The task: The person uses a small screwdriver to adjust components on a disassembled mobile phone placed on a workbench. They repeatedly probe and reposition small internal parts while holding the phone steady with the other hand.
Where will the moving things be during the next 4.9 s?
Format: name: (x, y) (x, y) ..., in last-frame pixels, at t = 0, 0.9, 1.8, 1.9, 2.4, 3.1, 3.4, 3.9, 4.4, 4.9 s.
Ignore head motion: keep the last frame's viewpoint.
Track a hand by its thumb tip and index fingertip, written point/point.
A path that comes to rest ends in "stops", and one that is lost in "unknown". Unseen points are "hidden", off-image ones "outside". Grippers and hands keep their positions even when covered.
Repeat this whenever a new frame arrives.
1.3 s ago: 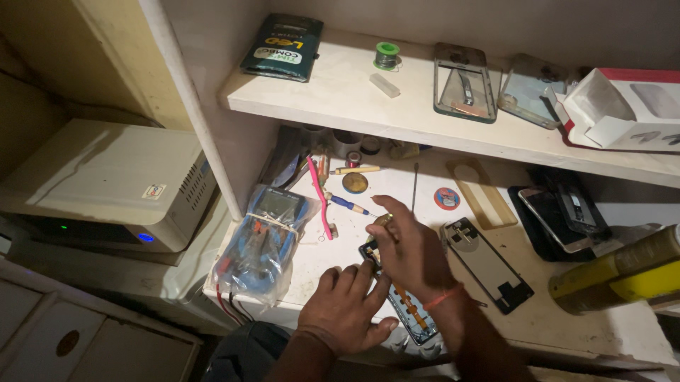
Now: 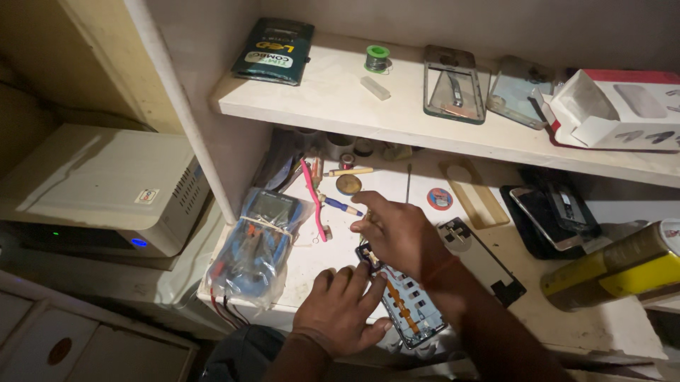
right hand: (357, 224)/(355, 198) (360, 229)/(370, 209) (356, 227)/(349, 189) (356, 224)/(352, 191) (366, 230)/(355, 182) (368, 223)/(360, 188) (366, 225)/(356, 194) (361, 224)/(347, 193) (356, 228)/(363, 212) (358, 233)/(357, 218)

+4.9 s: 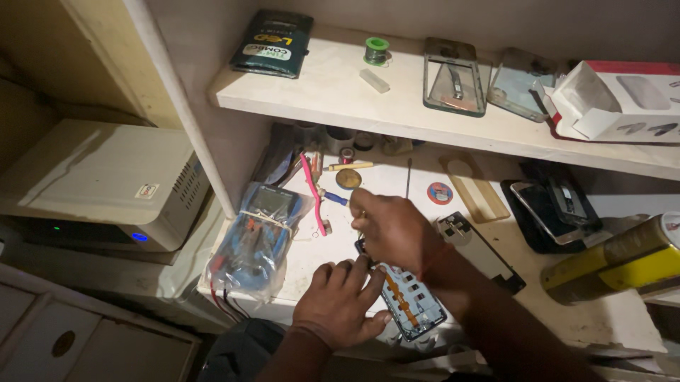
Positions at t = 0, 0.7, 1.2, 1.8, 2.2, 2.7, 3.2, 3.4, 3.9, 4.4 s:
small yellow-green screwdriver: (361, 221) (365, 216) (362, 215) (365, 220) (365, 218) (366, 216) (367, 216) (372, 213) (407, 297) (431, 357)
right hand: (358, 227)/(356, 213) (355, 219)/(357, 193) (352, 222)/(354, 199) (361, 219)/(352, 188) (358, 221)/(353, 190) (365, 212)/(358, 177) (363, 216)/(357, 185) (371, 205)/(368, 175) (458, 323)/(457, 315) (423, 355)/(416, 328)

